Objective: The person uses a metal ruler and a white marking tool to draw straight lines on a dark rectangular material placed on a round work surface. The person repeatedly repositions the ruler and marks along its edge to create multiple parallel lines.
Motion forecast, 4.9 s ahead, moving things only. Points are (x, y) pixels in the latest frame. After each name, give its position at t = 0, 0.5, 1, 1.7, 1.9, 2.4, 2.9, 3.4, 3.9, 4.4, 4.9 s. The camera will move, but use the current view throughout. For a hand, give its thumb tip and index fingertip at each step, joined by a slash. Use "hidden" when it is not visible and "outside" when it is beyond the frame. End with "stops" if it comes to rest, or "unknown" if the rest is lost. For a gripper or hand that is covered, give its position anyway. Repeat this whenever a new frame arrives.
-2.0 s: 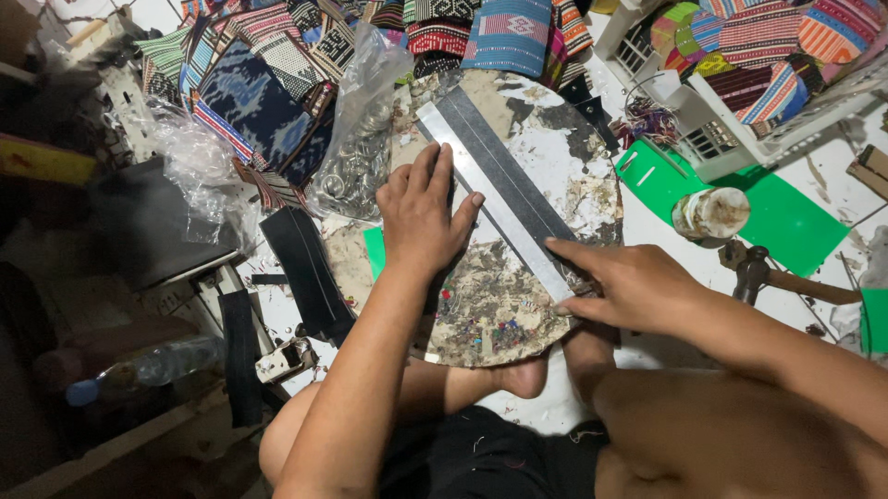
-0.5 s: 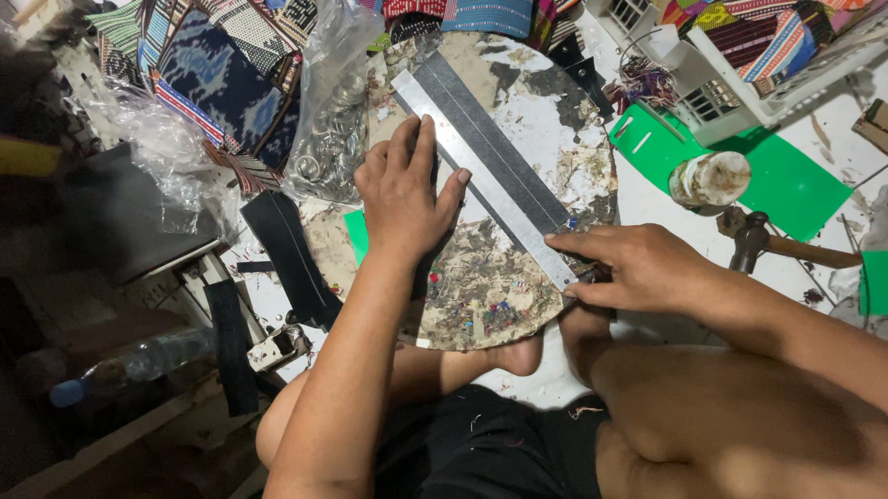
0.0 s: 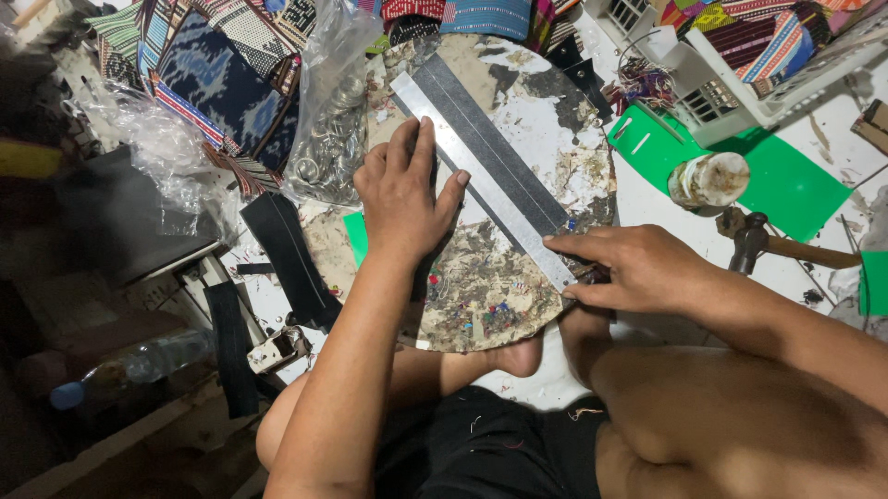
thin marking tool: (588, 273) (589, 273) (590, 273) (588, 273) (588, 272) (588, 272) (560, 120) (454, 79) (443, 75) (475, 120) (568, 245)
left hand: (465, 178)/(427, 122) (467, 177)/(427, 122) (467, 177)/(428, 123) (468, 177)/(427, 124) (468, 178)/(429, 123) (497, 211)/(425, 125) stops
right hand: (570, 288)/(546, 242) (569, 287)/(546, 241) (570, 286)/(547, 241) (570, 287)/(547, 241) (569, 288)/(547, 240) (567, 292)/(547, 239) (548, 134)/(562, 163) (446, 85)/(431, 73) (434, 77)/(424, 68) (460, 122)/(460, 115) (555, 251)/(548, 244)

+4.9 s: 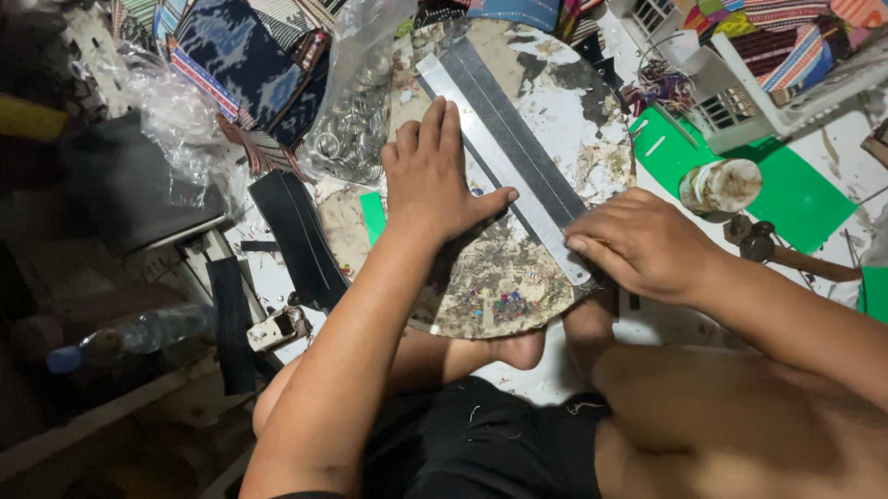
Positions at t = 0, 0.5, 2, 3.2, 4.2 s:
metal ruler: (502, 169) (505, 171) (635, 143) (630, 135) (627, 134)
dark rectangular strip with white lines: (508, 139) (508, 139) (505, 213) stops
thin marking tool: (586, 238) hidden (715, 125) (742, 60) (514, 131)
left hand: (515, 197)/(449, 106) (512, 195)/(448, 111) (516, 217)/(496, 161) (517, 215)/(492, 157) (514, 217)/(491, 155)
right hand: (573, 243)/(566, 236) (547, 251)/(551, 199) (671, 139)/(716, 144) (717, 55)/(725, 62) (500, 139)/(493, 132)

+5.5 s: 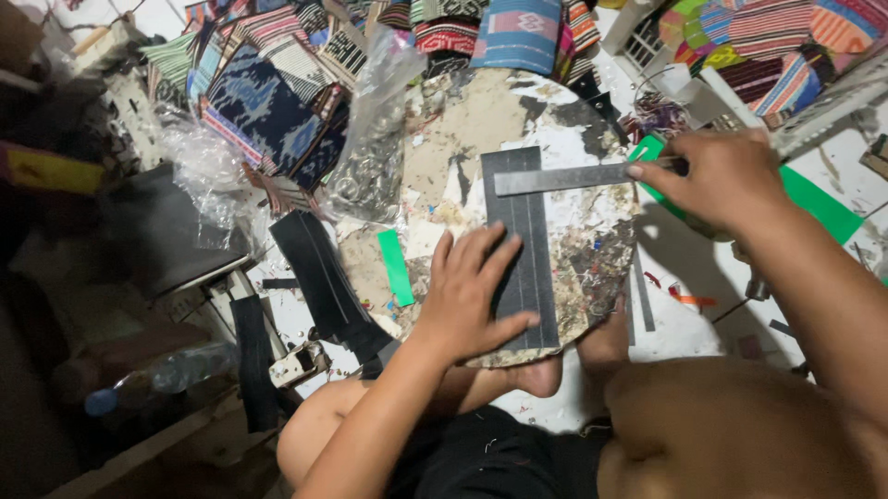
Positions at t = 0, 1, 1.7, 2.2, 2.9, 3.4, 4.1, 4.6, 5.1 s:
metal ruler: (635, 172) (646, 226) (642, 228) (641, 226) (633, 227) (635, 226) (646, 225) (647, 103) (518, 194)
dark rectangular strip with white lines: (520, 247) (494, 159) (494, 159) (494, 159) (494, 159) (494, 159) (494, 159) (509, 161) (512, 157)
thin marking tool: (663, 158) (666, 211) (664, 212) (570, 229) (530, 242) (530, 242) (706, 205) (710, 197) (574, 256)
left hand: (538, 320)/(517, 241) (530, 318)/(508, 267) (530, 314)/(506, 265) (530, 315)/(507, 263) (527, 313)/(505, 262) (528, 313)/(506, 261) (529, 315)/(505, 263) (565, 300)/(557, 252) (502, 225)/(484, 198)
right hand: (634, 175)/(674, 171) (636, 225)/(680, 224) (633, 227)/(678, 224) (564, 206)/(552, 227) (512, 246)/(506, 244) (510, 245)/(505, 244) (672, 229)/(702, 200) (677, 209)/(681, 175) (565, 264)/(553, 213)

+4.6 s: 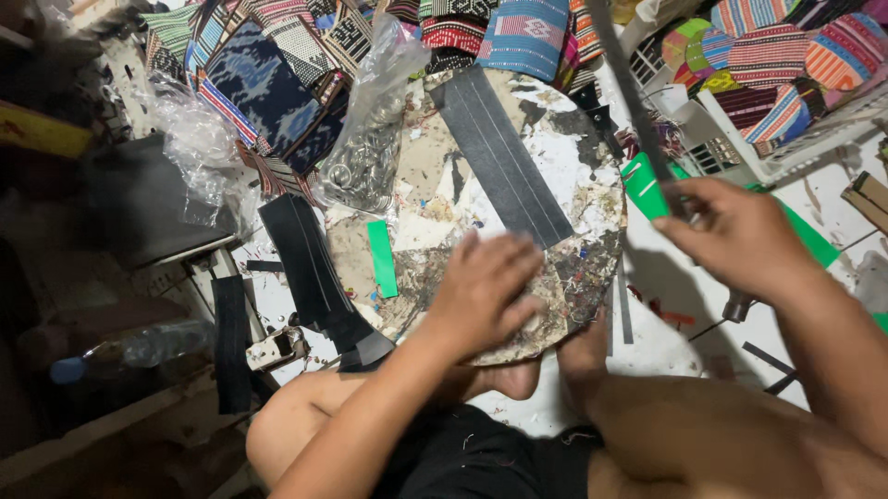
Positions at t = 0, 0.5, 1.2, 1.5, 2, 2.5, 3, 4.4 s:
metal ruler: (641, 118) (508, 195) (489, 195) stops
thin marking tool: (694, 215) (557, 261) (537, 276) (552, 251) stops
left hand: (544, 303)/(540, 255) (489, 224)/(475, 196) (485, 194)/(455, 139) (486, 196)/(456, 141) (498, 211)/(458, 141) (498, 209)/(459, 141) (498, 210)/(458, 140) (501, 223)/(456, 140)
right hand: (660, 224)/(667, 192) (548, 268)/(541, 217) (525, 287)/(517, 226) (552, 254)/(537, 227) (564, 248)/(548, 227) (542, 259)/(546, 225) stops

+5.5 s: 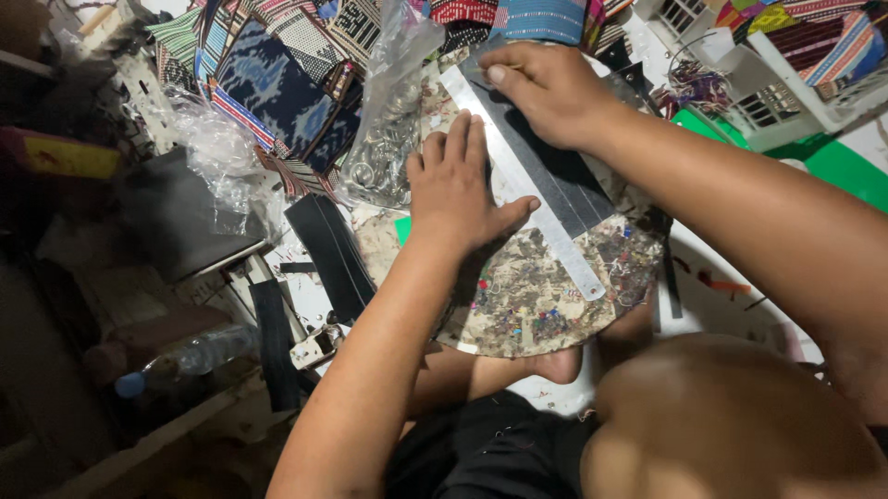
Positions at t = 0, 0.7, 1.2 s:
thin marking tool: (502, 68) (496, 73) (557, 195)
right hand: (494, 73)/(481, 63) (483, 76)/(480, 71) (557, 202)/(553, 198)

